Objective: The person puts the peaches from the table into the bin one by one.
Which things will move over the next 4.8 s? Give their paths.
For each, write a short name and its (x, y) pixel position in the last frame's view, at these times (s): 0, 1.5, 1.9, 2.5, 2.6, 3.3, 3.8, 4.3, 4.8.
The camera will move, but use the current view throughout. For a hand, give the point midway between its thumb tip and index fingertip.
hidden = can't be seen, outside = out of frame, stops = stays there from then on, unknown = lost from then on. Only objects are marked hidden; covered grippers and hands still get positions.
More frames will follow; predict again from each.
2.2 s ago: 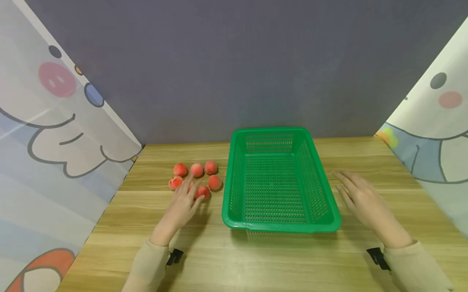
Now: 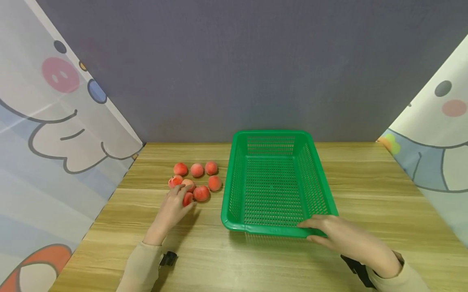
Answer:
red-orange peach: (187, 199) (188, 202) (190, 197) (209, 174) (213, 171) (252, 152) (273, 146) (287, 145) (290, 148)
left hand: (190, 197) (192, 200) (196, 196) (209, 178) (213, 176) (254, 154) (275, 148) (293, 146) (295, 149)

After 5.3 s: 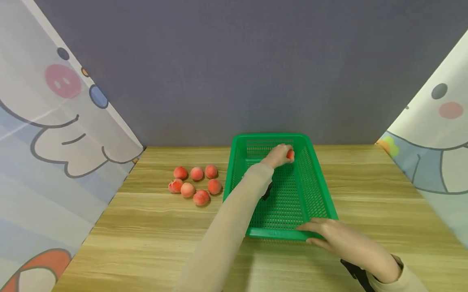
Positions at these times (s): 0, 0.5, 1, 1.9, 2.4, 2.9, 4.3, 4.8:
left hand: (295, 155) (295, 160) (294, 160) (294, 155) (298, 155) (298, 161) (240, 168) (215, 181)

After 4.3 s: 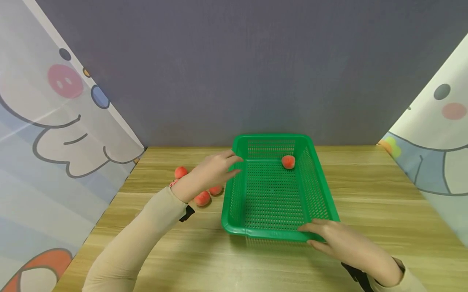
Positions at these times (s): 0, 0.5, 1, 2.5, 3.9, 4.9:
red-orange peach: (203, 198) (203, 198) (203, 198) (204, 197) (200, 185) (234, 163)
left hand: (241, 168) (216, 181) (207, 191) (203, 199) (200, 187) (236, 165)

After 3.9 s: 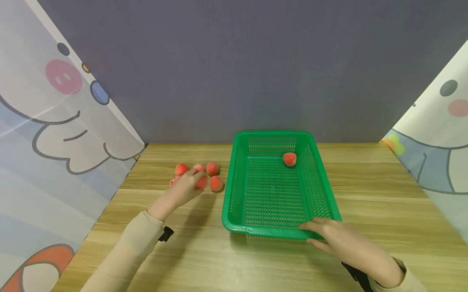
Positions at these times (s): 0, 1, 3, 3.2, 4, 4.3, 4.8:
red-orange peach: (200, 182) (234, 161) (275, 148) (274, 149) (271, 155) (270, 157) (270, 158)
left hand: (200, 185) (236, 163) (280, 148) (278, 149) (275, 156) stops

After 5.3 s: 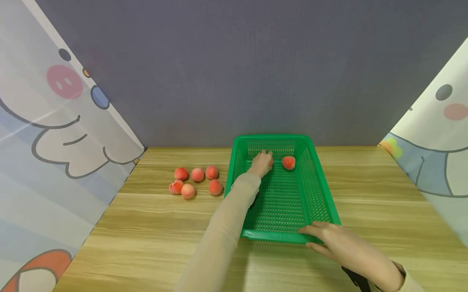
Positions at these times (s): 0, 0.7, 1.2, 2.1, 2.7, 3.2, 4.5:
left hand: (273, 161) (275, 160) (277, 158) (283, 157) (271, 154) (252, 156) (215, 180)

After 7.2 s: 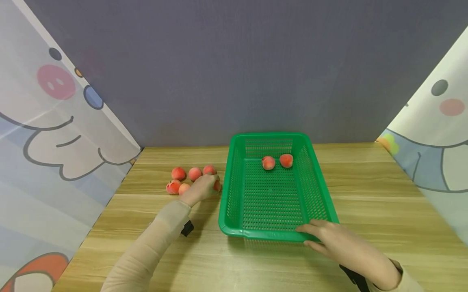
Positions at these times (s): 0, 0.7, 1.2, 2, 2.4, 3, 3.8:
red-orange peach: (215, 186) (211, 177) (212, 171) (228, 162) (238, 161) (260, 162) (288, 162)
left hand: (211, 191) (209, 182) (210, 176) (221, 167) (238, 162) (261, 165) (293, 165)

